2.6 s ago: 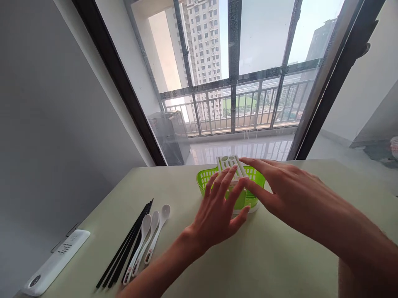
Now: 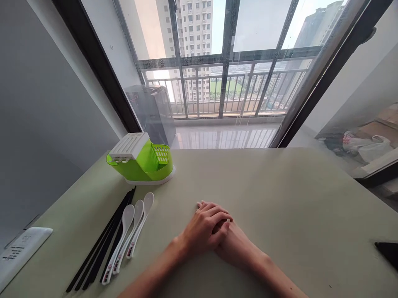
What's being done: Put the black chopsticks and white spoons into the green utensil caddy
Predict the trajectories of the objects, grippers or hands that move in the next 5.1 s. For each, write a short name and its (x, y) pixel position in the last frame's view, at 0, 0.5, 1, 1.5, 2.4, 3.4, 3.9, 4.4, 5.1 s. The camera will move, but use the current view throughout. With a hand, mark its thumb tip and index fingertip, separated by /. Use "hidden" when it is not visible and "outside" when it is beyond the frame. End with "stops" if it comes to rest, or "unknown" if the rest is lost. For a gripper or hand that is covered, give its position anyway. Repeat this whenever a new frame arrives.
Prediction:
left hand: (228, 224)/(236, 223) (228, 223)/(236, 222) (227, 224)/(235, 222) (227, 224)/(235, 222) (228, 224)/(235, 222) (228, 225)/(235, 223) (228, 224)/(235, 223) (210, 239)/(218, 226) (112, 238)/(98, 227)
right hand: (211, 234)/(198, 206) (210, 234)/(198, 206) (212, 233)/(196, 206) (210, 232)/(197, 207) (210, 233)/(198, 207) (211, 234)/(196, 207) (211, 233)/(196, 207) (201, 237)/(192, 213) (205, 233)/(193, 217)

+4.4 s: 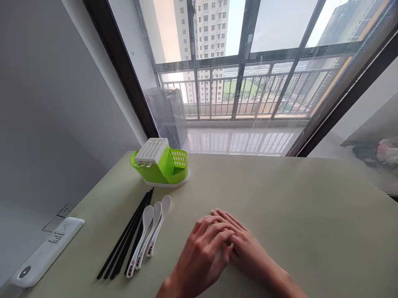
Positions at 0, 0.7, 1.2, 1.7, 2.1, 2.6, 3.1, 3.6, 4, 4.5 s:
bundle of black chopsticks: (127, 236) (127, 236) (130, 232) (125, 229) (120, 226) (115, 225) (128, 239) (230, 251) (234, 254) (242, 253)
left hand: (228, 247)/(236, 235) (135, 233)/(122, 222) (131, 231)/(124, 217) (121, 234)/(115, 226) (111, 232)/(111, 229) (109, 230)/(106, 232) (147, 223)/(144, 241) (228, 235)/(223, 246) (234, 251)/(226, 241) (229, 257)/(218, 231)
right hand: (217, 242)/(209, 218) (221, 239)/(209, 222) (222, 238)/(209, 221) (222, 238)/(210, 222) (222, 238)/(210, 221) (222, 239)/(210, 223) (222, 239)/(210, 222) (234, 221)/(227, 205) (234, 226)/(227, 202) (233, 230)/(218, 211)

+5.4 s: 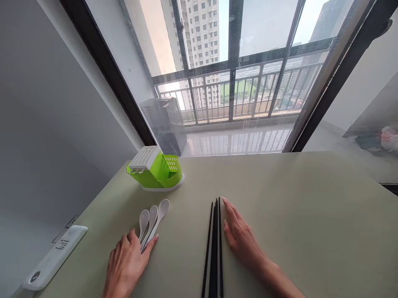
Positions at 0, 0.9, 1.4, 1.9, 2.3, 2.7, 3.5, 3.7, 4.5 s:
green utensil caddy: (155, 171) (155, 171) (155, 171) (155, 171) (153, 170) (165, 170) (231, 170) (230, 174) (230, 174)
bunch of white spoons: (151, 226) (217, 221) (240, 224) (237, 231) stops
left hand: (150, 235)/(136, 236) (211, 241)/(213, 224) (232, 252)/(236, 231) (235, 239)/(231, 220) (144, 165)/(138, 156) (158, 164)/(159, 156) (241, 170)/(240, 157) (225, 174)/(227, 160) (182, 192)/(169, 202)
right hand: (228, 223)/(222, 200) (231, 211)/(228, 195) (233, 209)/(227, 204) (235, 213)/(224, 211) (234, 211)/(225, 210) (241, 204)/(236, 204) (252, 199)/(247, 200) (254, 199)/(249, 200) (262, 207)/(266, 217)

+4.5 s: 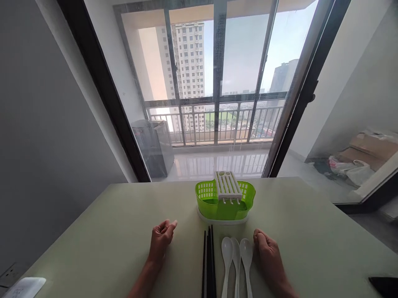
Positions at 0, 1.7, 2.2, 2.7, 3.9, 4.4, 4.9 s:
bundle of black chopsticks: (208, 263) (200, 261) (194, 254) stops
left hand: (179, 221)/(163, 233) (167, 223)/(157, 237) (166, 222)/(157, 236) (167, 220)/(157, 235) (164, 221)/(155, 235) stops
right hand: (257, 234)/(261, 245) (218, 285)/(219, 287) unknown

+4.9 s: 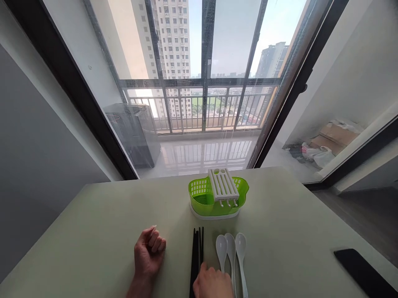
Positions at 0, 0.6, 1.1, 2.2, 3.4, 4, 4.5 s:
pair of black chopsticks: (201, 255) (200, 252) (203, 238) (187, 235) (190, 230) (190, 226) (193, 223)
left hand: (153, 227)/(145, 244) (156, 229)/(147, 245) (183, 257)/(181, 246) (189, 252)/(195, 269) (194, 240)/(198, 236) (197, 240)/(201, 235) (198, 240)/(201, 236)
right hand: (206, 277)/(202, 273) (202, 272)/(201, 277) (205, 258)/(206, 267) (188, 239)/(193, 246) (185, 226)/(195, 234) (184, 215)/(193, 222) (188, 210)/(197, 217)

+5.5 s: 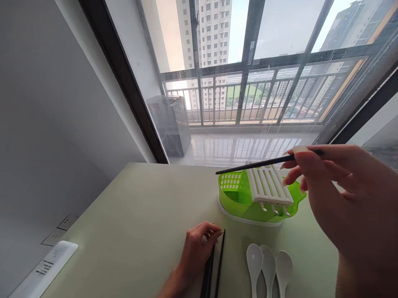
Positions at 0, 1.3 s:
pair of black chopsticks: (269, 162) (243, 174)
right hand: (301, 160)/(294, 158) (252, 158)/(254, 150)

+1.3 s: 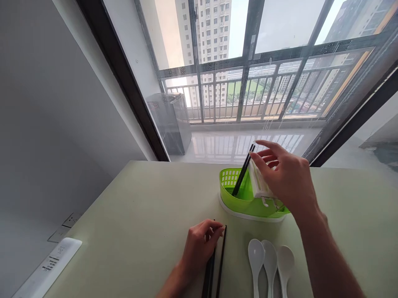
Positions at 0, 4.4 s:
pair of black chopsticks: (244, 170) (252, 187)
left hand: (221, 229)/(222, 231) (191, 219)/(193, 215)
right hand: (252, 154)/(255, 146) (270, 263)/(262, 262)

